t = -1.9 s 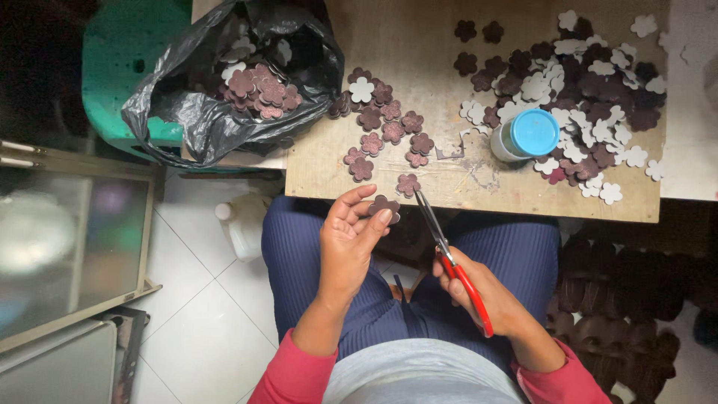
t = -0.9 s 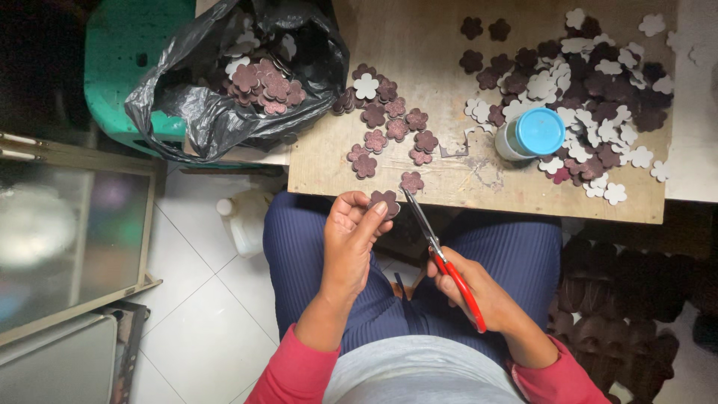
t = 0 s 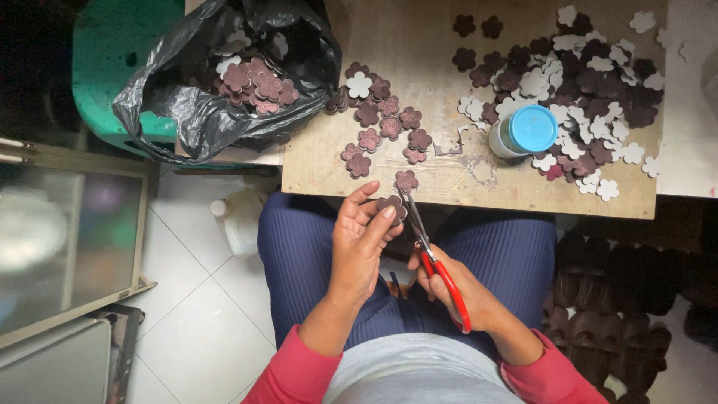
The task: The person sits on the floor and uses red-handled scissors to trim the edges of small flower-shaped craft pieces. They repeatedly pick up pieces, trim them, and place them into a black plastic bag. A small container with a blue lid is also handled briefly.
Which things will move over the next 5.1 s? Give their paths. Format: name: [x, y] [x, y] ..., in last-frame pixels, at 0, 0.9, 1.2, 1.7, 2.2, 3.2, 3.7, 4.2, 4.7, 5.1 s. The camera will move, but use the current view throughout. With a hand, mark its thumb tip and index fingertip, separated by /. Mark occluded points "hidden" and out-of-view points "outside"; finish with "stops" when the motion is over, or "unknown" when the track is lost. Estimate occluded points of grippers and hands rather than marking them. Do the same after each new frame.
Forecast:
brown flower-shaped piece: [392, 210] [401, 219] [401, 219] [396, 219] [391, 219] [398, 217] [397, 218] [393, 220] stops
left hand: [388, 213]/[378, 191] [402, 222]/[396, 210] [402, 222]/[397, 208] [395, 223]/[395, 203] [392, 220]/[382, 192] [399, 222]/[390, 201] [398, 222]/[389, 199] [394, 226]/[387, 202] [396, 228]/[390, 211] [397, 229]/[390, 212]
right hand: [433, 278]/[411, 264] [426, 283]/[428, 273] [429, 283]/[432, 275] [429, 286]/[441, 281] [429, 288]/[439, 281] [426, 284]/[427, 272] [430, 284]/[433, 277] [429, 287]/[439, 278] [424, 288]/[422, 268] [427, 288]/[422, 272]

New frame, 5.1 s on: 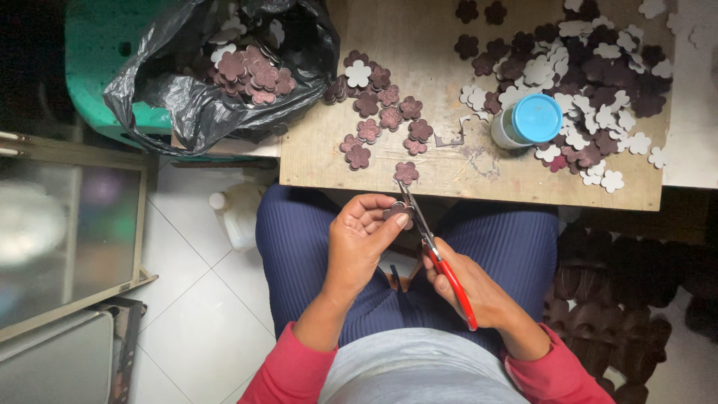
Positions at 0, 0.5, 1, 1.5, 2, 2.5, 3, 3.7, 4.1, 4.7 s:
red-handled scissors: [434, 250] [435, 253] [439, 251] [435, 255] [436, 253] [436, 252] [434, 256] [436, 254] [449, 231] [433, 242]
brown flower-shaped piece: [398, 215] [394, 215] [387, 213] [393, 217] [397, 216] [393, 216] [382, 212] [381, 212] [365, 201] [365, 195]
left hand: [399, 220]/[393, 203] [395, 220]/[391, 200] [386, 216]/[382, 194] [392, 219]/[391, 199] [396, 218]/[393, 200] [393, 217]/[391, 199] [383, 215]/[381, 194] [383, 216]/[380, 194] [363, 200]/[357, 182] [362, 198]/[351, 184]
right hand: [430, 280]/[425, 264] [433, 280]/[437, 273] [447, 284]/[429, 268] [433, 282]/[432, 276] [435, 279]/[440, 276] [428, 276]/[446, 272] [430, 284]/[444, 278] [429, 274]/[443, 274] [447, 245]/[447, 262] [431, 254]/[433, 268]

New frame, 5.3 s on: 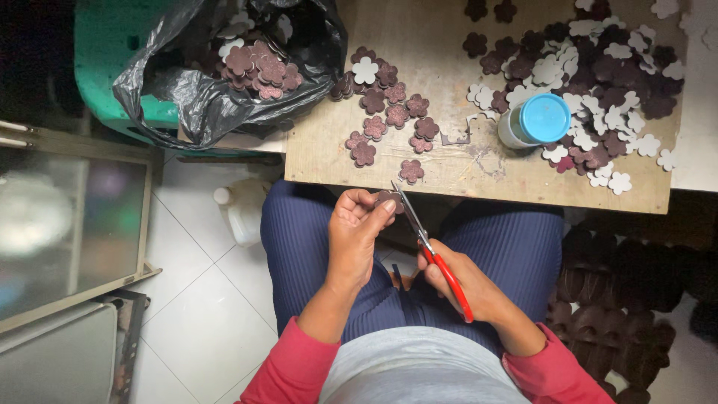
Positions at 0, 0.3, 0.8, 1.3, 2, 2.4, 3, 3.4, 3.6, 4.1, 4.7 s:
red-handled scissors: [429, 247] [429, 247] [431, 246] [437, 252] [433, 253] [433, 253] [486, 165] [481, 142] [478, 141] [470, 134] [476, 141]
brown flower-shaped piece: [388, 202] [389, 202] [390, 203] [387, 209] [382, 207] [381, 207] [357, 177] [261, 55] hidden hidden hidden
brown flower-shaped piece: [362, 154] [362, 154] [362, 154] [362, 154] [362, 154] [362, 154] [362, 154] [362, 154] [362, 154] [367, 153] [425, 240]
left hand: [388, 206]/[372, 201] [390, 206]/[373, 205] [392, 206]/[374, 208] [387, 210]/[371, 208] [385, 207]/[366, 195] [384, 208]/[367, 197] [359, 175]/[337, 157] [266, 47]/[235, 28] [264, 50]/[225, 20] [374, 160]/[361, 142] [429, 244]/[408, 212]
right hand: [425, 266]/[425, 268] [422, 267]/[427, 267] [423, 266]/[430, 267] [433, 270]/[438, 269] [429, 273]/[440, 277] [429, 272]/[432, 273] [473, 187]/[503, 177] [475, 164]/[506, 150] [475, 165]/[506, 153] [466, 160]/[494, 134] [439, 238]/[445, 199]

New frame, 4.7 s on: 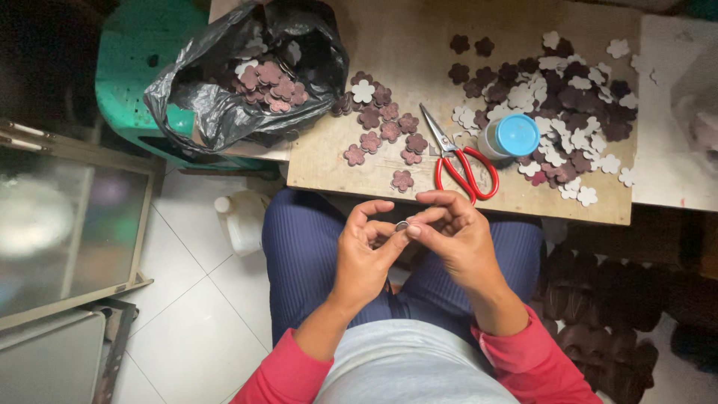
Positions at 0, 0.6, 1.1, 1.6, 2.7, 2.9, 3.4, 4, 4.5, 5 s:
brown flower-shaped piece: [403, 228] [413, 246] [418, 237] [401, 244] [284, 112] [238, 65] hidden hidden hidden hidden
brown flower-shaped piece: [355, 156] [355, 156] [355, 156] [355, 156] [355, 156] [352, 152] [353, 163] [389, 220] [403, 235] [403, 236]
left hand: [408, 233]/[390, 207] [407, 248]/[403, 232] [409, 248]/[392, 220] [394, 263]/[383, 233] [292, 112]/[289, 113] [264, 71]/[226, 55] [336, 177]/[322, 160] [376, 223]/[379, 222] [383, 225]/[397, 223] [393, 248]/[389, 236]
right hand: [416, 229]/[422, 196] [427, 253]/[436, 216] [432, 243]/[440, 209] [408, 238]/[416, 209] [372, 169]/[381, 138] [334, 151]/[333, 112] [344, 161]/[342, 116] [390, 234]/[400, 190] [413, 242]/[418, 202] [424, 233]/[420, 198]

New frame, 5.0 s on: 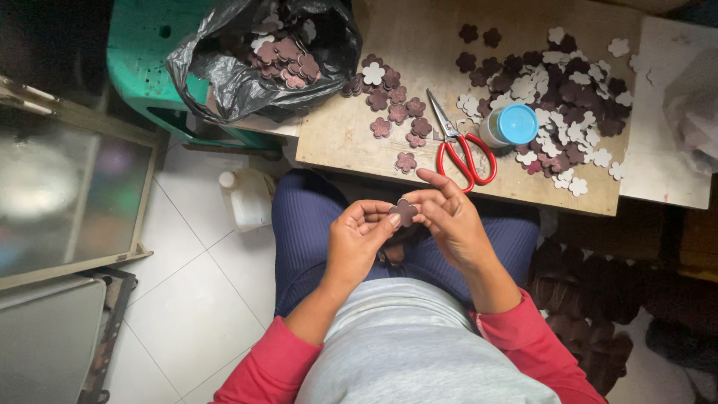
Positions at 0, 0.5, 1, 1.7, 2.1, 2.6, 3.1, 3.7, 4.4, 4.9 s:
red-handled scissors: [454, 139] [454, 139] [454, 139] [454, 139] [454, 139] [454, 139] [453, 138] [457, 139] [434, 239] [435, 242]
brown flower-shaped piece: [403, 212] [397, 213] [389, 200] hidden hidden hidden hidden hidden hidden hidden
brown flower-shaped piece: [380, 128] [380, 128] [380, 128] [372, 123] [378, 137] [391, 187] [385, 194] [386, 198] [397, 208] [401, 211]
left hand: [394, 219]/[390, 208] [392, 227]/[388, 209] [377, 209]/[371, 198] [293, 73]/[262, 45] [352, 147]/[343, 131] [381, 190]/[382, 180] [376, 192]/[379, 187] [386, 197]/[387, 184] [399, 203]/[400, 190] [404, 204]/[395, 185]
right hand: [423, 205]/[421, 176] [397, 212]/[403, 181] [384, 196]/[389, 173] [356, 124]/[359, 79] [365, 131]/[371, 80] [401, 194]/[412, 146] [459, 164]/[470, 151] [462, 161]/[476, 158] [431, 264]/[422, 241] [432, 267]/[425, 249]

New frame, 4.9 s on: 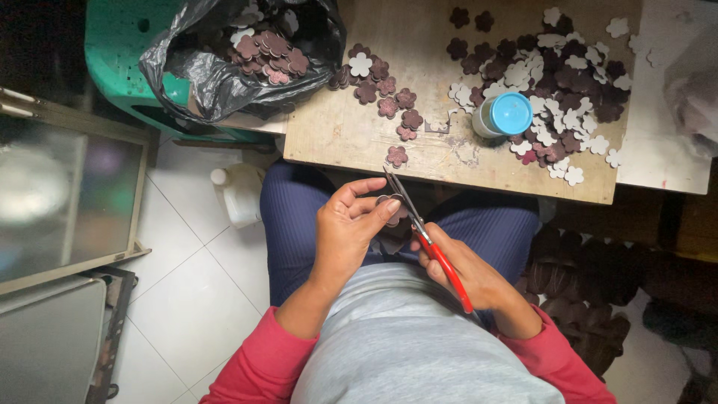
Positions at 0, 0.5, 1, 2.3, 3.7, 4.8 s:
red-handled scissors: [426, 239] [427, 240] [428, 243] [446, 173] [449, 131] [449, 131]
brown flower-shaped piece: [392, 209] [392, 210] [391, 212] [369, 189] [384, 199] [368, 193]
left hand: [392, 204]/[384, 184] [394, 206]/[384, 183] [391, 207]/[380, 179] [330, 172]/[354, 163] [371, 194]/[364, 161] [356, 184]/[345, 156]
right hand: [422, 267]/[416, 247] [422, 270]/[419, 247] [424, 268]/[427, 257] [435, 191]/[465, 184] [392, 206]/[396, 180] [437, 210]/[454, 180]

